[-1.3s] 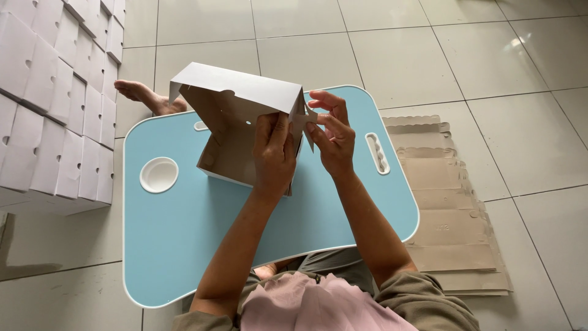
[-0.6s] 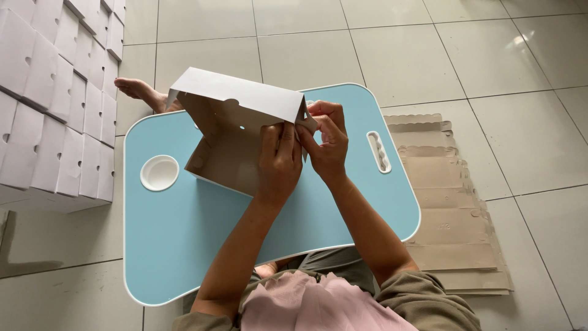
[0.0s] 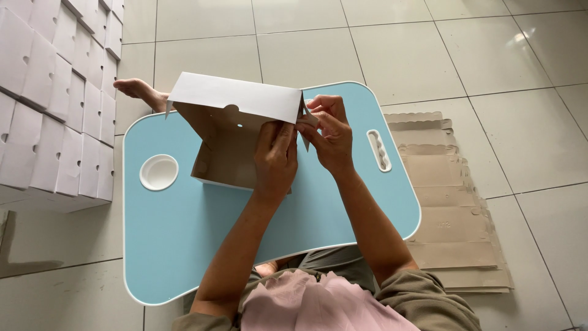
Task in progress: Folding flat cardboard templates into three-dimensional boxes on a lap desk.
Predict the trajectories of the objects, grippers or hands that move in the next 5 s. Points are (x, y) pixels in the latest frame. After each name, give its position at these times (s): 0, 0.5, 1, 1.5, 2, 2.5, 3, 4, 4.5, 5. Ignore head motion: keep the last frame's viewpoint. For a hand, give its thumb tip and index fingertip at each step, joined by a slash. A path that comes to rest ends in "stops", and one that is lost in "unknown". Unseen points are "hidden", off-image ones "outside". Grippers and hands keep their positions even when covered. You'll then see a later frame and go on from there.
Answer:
white cardboard box: (237, 131) (236, 130) (236, 132) (241, 129) (259, 123) (270, 124) (260, 128) (283, 132) (287, 136) (288, 132)
left hand: (294, 129)/(298, 118) (293, 129)/(298, 117) (289, 126)/(294, 113) (293, 131)/(299, 115) (258, 136)/(258, 123) (245, 132)/(219, 127) (250, 133)/(201, 105) (262, 147)/(250, 150) (258, 150)/(258, 151) (253, 149)/(250, 148)
right hand: (298, 122)/(299, 117) (305, 122)/(307, 120) (299, 124)/(299, 118) (289, 135)/(297, 122) (304, 122)/(318, 107) (324, 101)/(329, 94) (322, 97)/(323, 95) (273, 148)/(265, 131) (283, 144)/(292, 141) (266, 138)/(276, 143)

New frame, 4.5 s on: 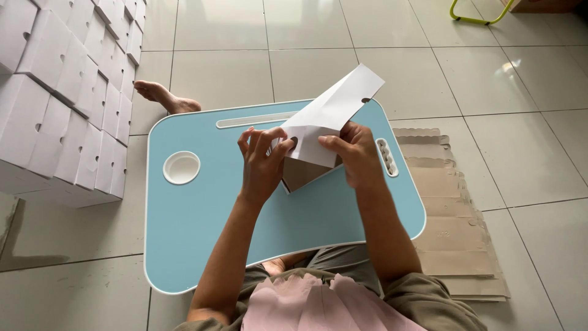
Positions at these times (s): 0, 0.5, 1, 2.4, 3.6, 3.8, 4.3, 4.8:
white cardboard box: (322, 131) (323, 128) (319, 130) (309, 138) (290, 154) stops
left hand: (291, 145)/(292, 145) (289, 142)/(287, 141) (287, 142)/(284, 143) (266, 145)/(256, 112) (242, 148)/(251, 124) (240, 148)/(249, 124) (240, 146)/(247, 125) (222, 164)/(232, 122)
right hand: (320, 138)/(327, 136) (302, 132)/(310, 138) (296, 145)/(294, 151) (341, 136)/(350, 114) (324, 141)/(318, 117) (326, 139)/(322, 111) (334, 184)/(334, 169) (338, 183)/(338, 178)

